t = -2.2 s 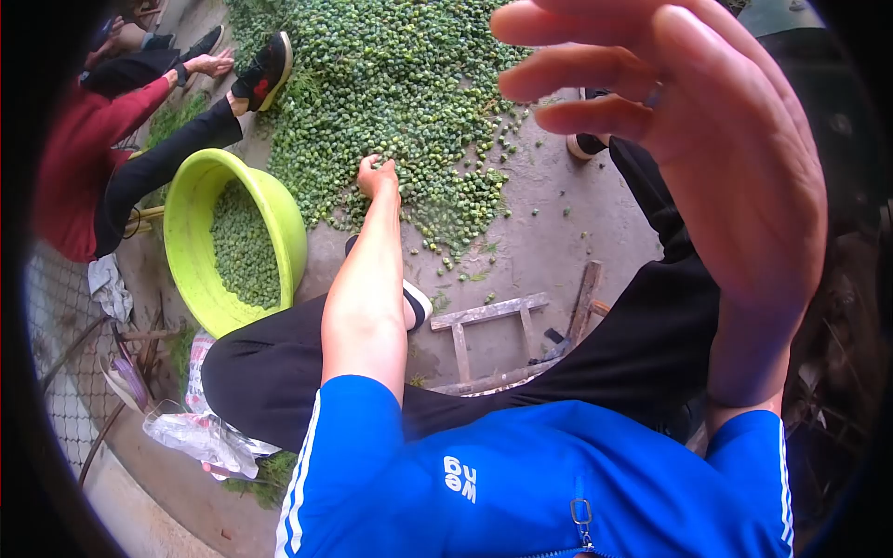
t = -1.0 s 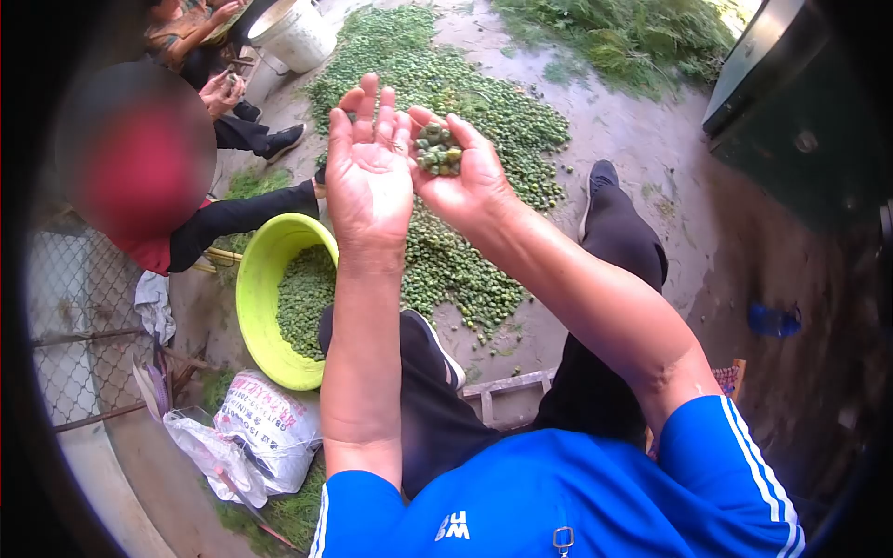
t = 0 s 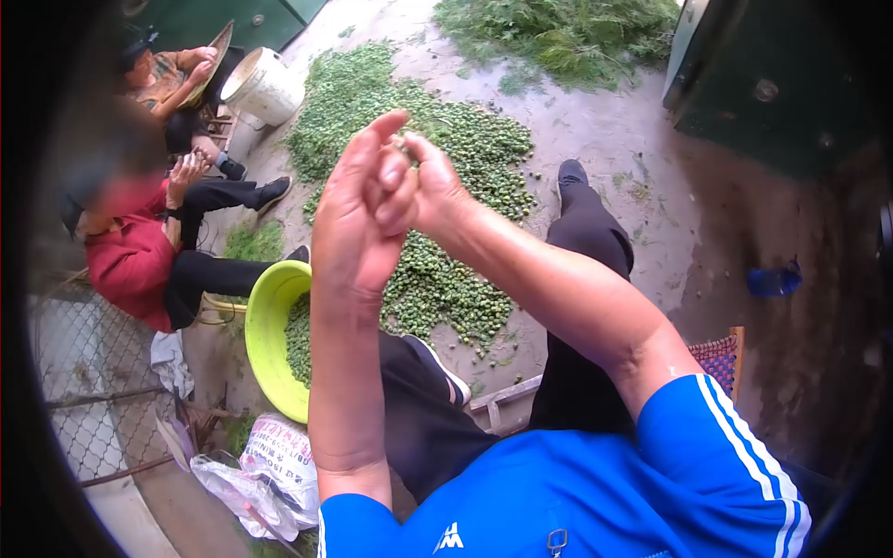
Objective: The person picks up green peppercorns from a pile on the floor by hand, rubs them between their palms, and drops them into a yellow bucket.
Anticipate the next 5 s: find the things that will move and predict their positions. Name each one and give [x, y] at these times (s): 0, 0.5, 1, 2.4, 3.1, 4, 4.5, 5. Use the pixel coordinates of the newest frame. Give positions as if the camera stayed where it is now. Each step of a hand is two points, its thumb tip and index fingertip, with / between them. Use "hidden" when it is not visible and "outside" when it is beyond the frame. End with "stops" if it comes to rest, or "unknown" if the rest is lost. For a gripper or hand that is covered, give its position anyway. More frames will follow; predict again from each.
handful of green peppercorns: [403, 145] [405, 173] [410, 194] [395, 184] [396, 189] stops
left hand: [363, 133]/[404, 116] [416, 195]/[400, 163] [418, 208]/[413, 184] [233, 248]/[240, 227] [406, 198]/[388, 170] [316, 203]/[323, 186] [324, 197]/[338, 181] [405, 203]/[389, 185]
right hand: [406, 132]/[380, 141] [411, 134]/[377, 137] [411, 154]/[378, 164] [403, 155]/[365, 159] [407, 152]/[364, 163] [405, 151]/[365, 159] [409, 149]/[364, 157] [409, 151]/[359, 165]

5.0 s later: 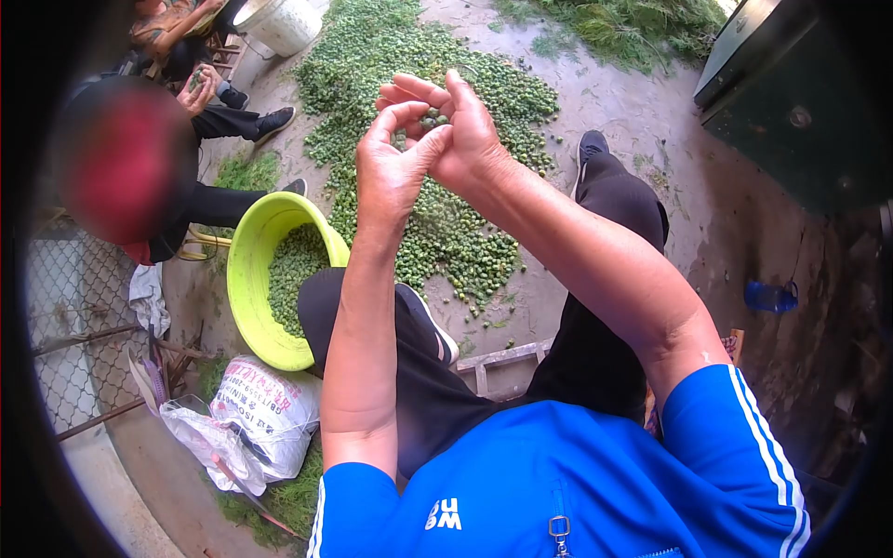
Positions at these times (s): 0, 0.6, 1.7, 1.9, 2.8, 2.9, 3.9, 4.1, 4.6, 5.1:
handful of green peppercorns: [434, 120] [432, 125] [431, 116] [424, 112] [413, 117] [412, 118] hidden hidden hidden hidden
left hand: [445, 127]/[427, 106] [451, 132]/[437, 112] [263, 133]/[288, 115] [185, 237]/[200, 220] [428, 126]/[424, 106] [418, 127]/[412, 107] [245, 218]/[229, 194] [318, 193]/[312, 168] [441, 193]/[441, 184] [514, 266]/[528, 252]
right hand: [456, 75]/[395, 81] [456, 77]/[394, 83] [463, 66]/[399, 73] [466, 58]/[395, 70] [469, 56]/[394, 67] [464, 56]/[388, 70] [574, 3]/outside [539, 29]/[544, 7] [503, 58]/[496, 53] unknown

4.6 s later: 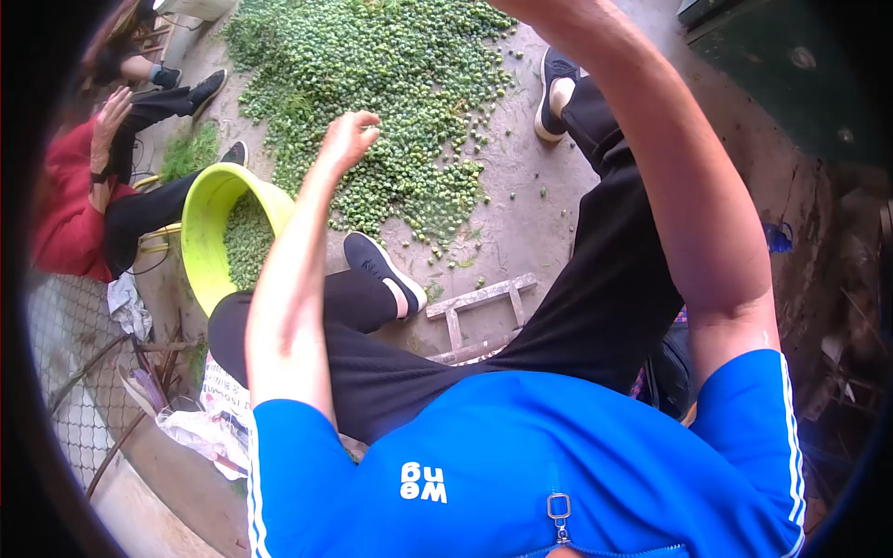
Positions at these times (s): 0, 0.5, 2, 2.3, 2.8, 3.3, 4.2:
handful of green peppercorns: hidden hidden [321, 50] [303, 40] [304, 38] [300, 45] [322, 33]
left hand: [377, 132]/[377, 121] [475, 200]/[489, 183] [182, 57]/outside [159, 44]/[174, 17] [262, 34]/[260, 8] [415, 10]/outside [330, 52]/[321, 22]

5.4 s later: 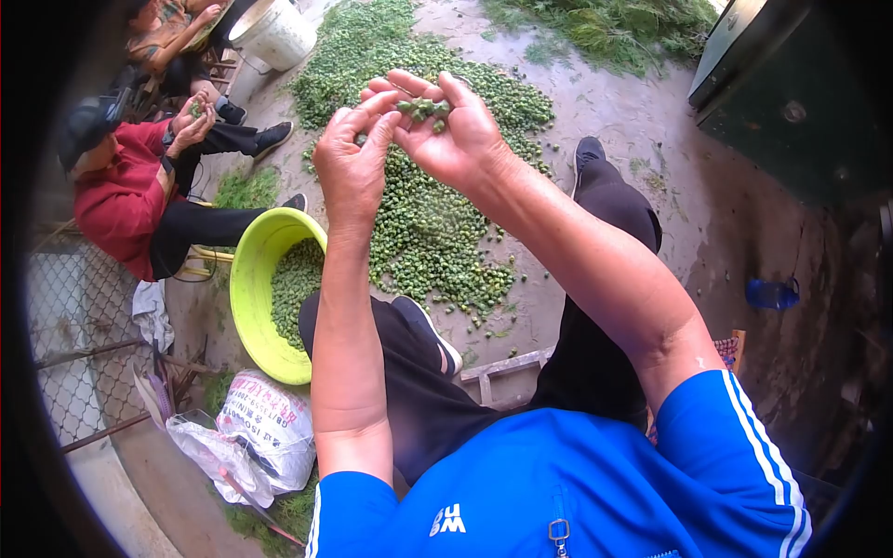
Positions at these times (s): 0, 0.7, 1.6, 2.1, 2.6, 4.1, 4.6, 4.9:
handful of green peppercorns: [423, 112] [430, 116] [443, 123] [435, 123] [421, 126] [442, 144] [437, 164] [289, 196]
left hand: [394, 114]/[393, 99] [415, 115]/[409, 102] [397, 119]/[397, 102] [431, 120]/[429, 101] [437, 136]/[422, 124] [404, 120]/[437, 120] [413, 130]/[444, 122] [271, 163]/[291, 163]
right hand: [445, 75]/[395, 75] [443, 78]/[397, 83] [448, 86]/[403, 91] [445, 83]/[395, 89] [444, 81]/[388, 88] [476, 64]/[423, 67] [476, 54]/[418, 56] [482, 55]/[438, 64]

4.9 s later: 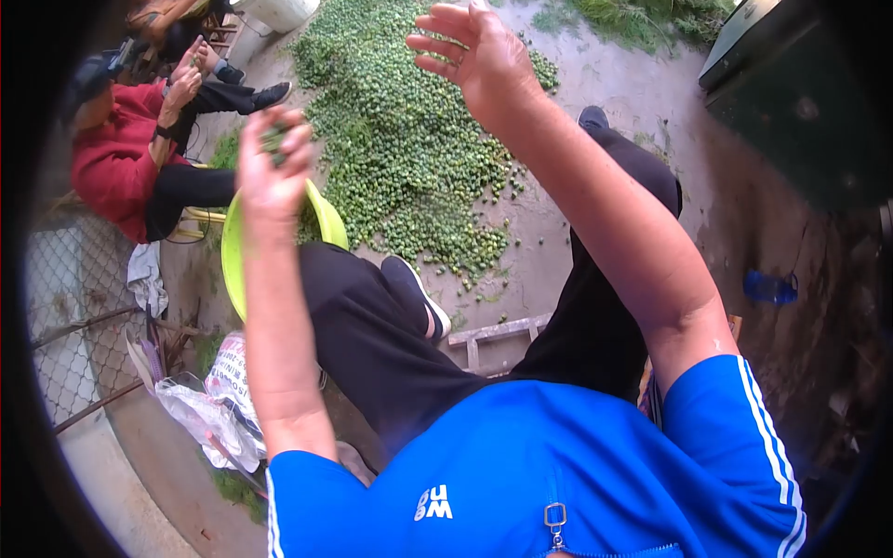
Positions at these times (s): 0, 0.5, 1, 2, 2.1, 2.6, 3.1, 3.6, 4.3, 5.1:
handful of green peppercorns: hidden hidden hidden [415, 193] [402, 174] [410, 90] [412, 65] [416, 61] [427, 64] [430, 67]
left hand: [258, 111]/[278, 110] [215, 178]/[221, 171] [440, 173]/[438, 164] [413, 176]/[415, 176] [395, 157]/[399, 155] [354, 49]/[397, 48] [310, 37]/[315, 27] [422, 75]/[410, 40] [409, 67]/[402, 47] [340, 53]/[379, 19]
right hand: [478, 4]/[433, 13] [473, 13]/[428, 23] [530, 9]/[475, 17] [516, 19]/[467, 26] [505, 23]/[460, 39] [439, 53]/[402, 53] [433, 32]/[392, 24] [440, 26]/[395, 18] [443, 35]/[405, 33] [438, 30]/[418, 35]

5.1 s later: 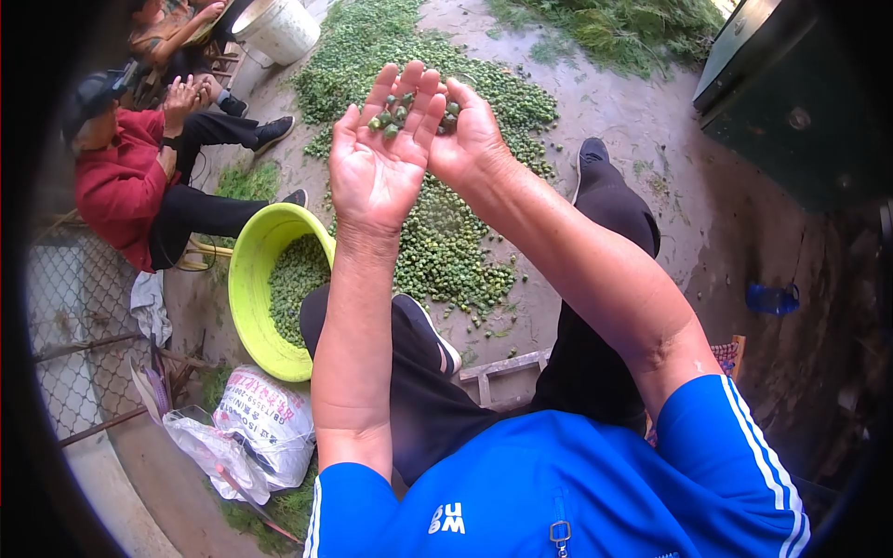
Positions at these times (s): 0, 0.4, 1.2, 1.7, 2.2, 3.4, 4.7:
handful of green peppercorns: [445, 117] [441, 117] [430, 111] [433, 119] stops
left hand: [358, 104]/[395, 69] [361, 107]/[392, 76] [196, 244]/[187, 236] [410, 112]/[423, 76] [399, 124]/[390, 110] [409, 127]/[409, 110] [228, 193]/[236, 177]
right hand: [452, 78]/[432, 84] [451, 81]/[430, 86] [449, 76]/[398, 72] [442, 81]/[407, 82] [440, 89]/[399, 91] [439, 83]/[394, 84] [437, 84]/[382, 89]

